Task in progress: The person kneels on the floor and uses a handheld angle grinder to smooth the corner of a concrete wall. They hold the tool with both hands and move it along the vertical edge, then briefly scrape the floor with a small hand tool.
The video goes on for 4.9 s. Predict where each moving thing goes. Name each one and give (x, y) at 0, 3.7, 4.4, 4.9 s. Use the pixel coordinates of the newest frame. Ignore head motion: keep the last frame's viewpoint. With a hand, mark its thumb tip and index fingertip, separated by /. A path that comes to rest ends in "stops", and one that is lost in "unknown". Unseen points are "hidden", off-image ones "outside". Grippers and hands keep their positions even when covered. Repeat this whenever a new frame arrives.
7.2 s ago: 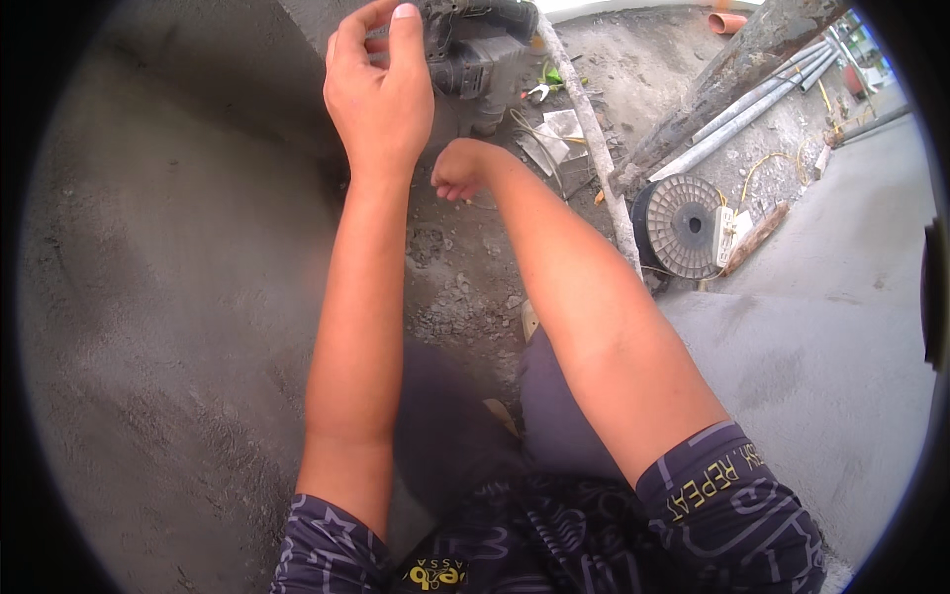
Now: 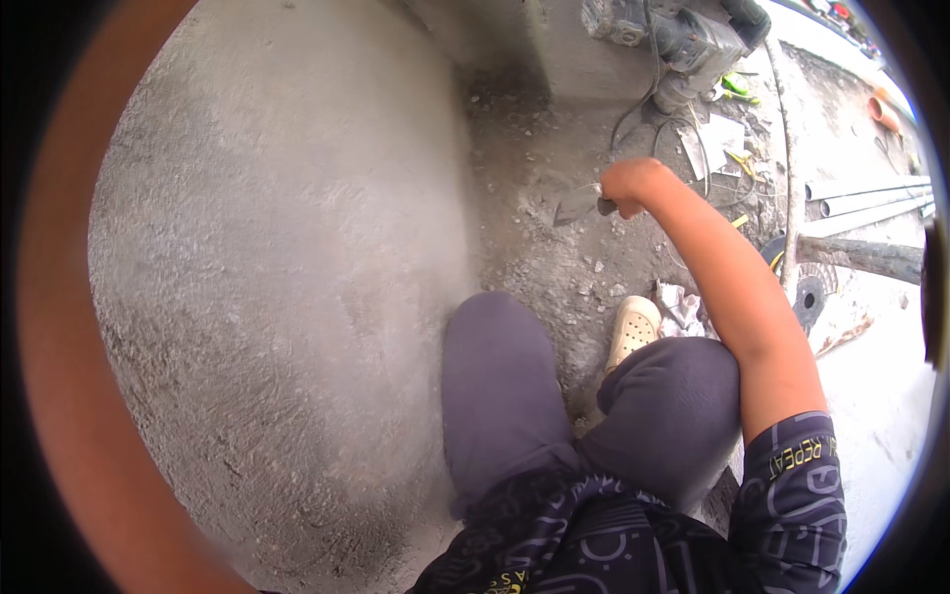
right hand: (633, 209)/(623, 204) (607, 217)/(603, 214) (594, 227)/(594, 226) (647, 212)/(644, 209)

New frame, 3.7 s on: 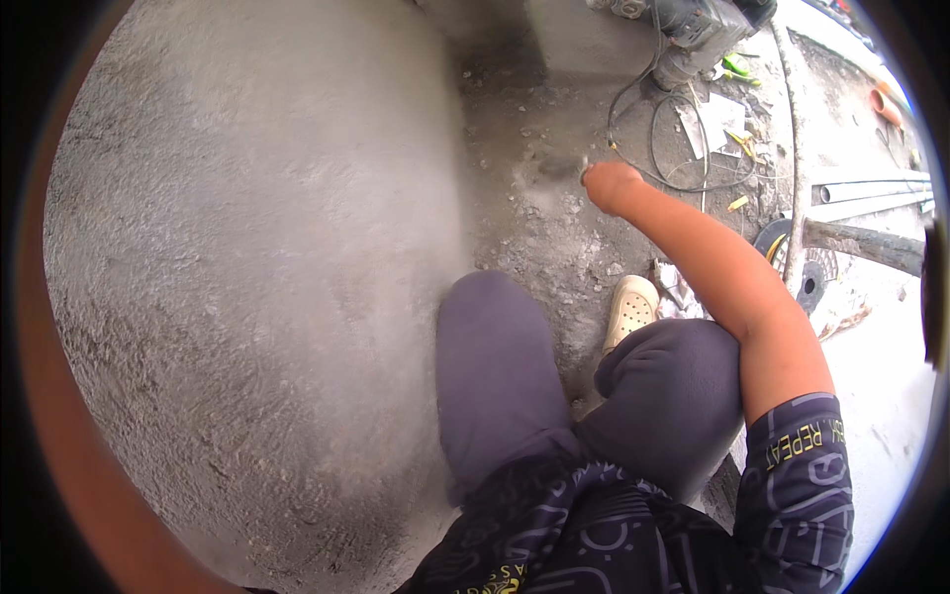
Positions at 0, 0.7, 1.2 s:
small metal trowel: (570, 168) (559, 176) (592, 186)
right hand: (604, 194)/(600, 191) (591, 204)/(590, 203) (647, 190)/(643, 187)

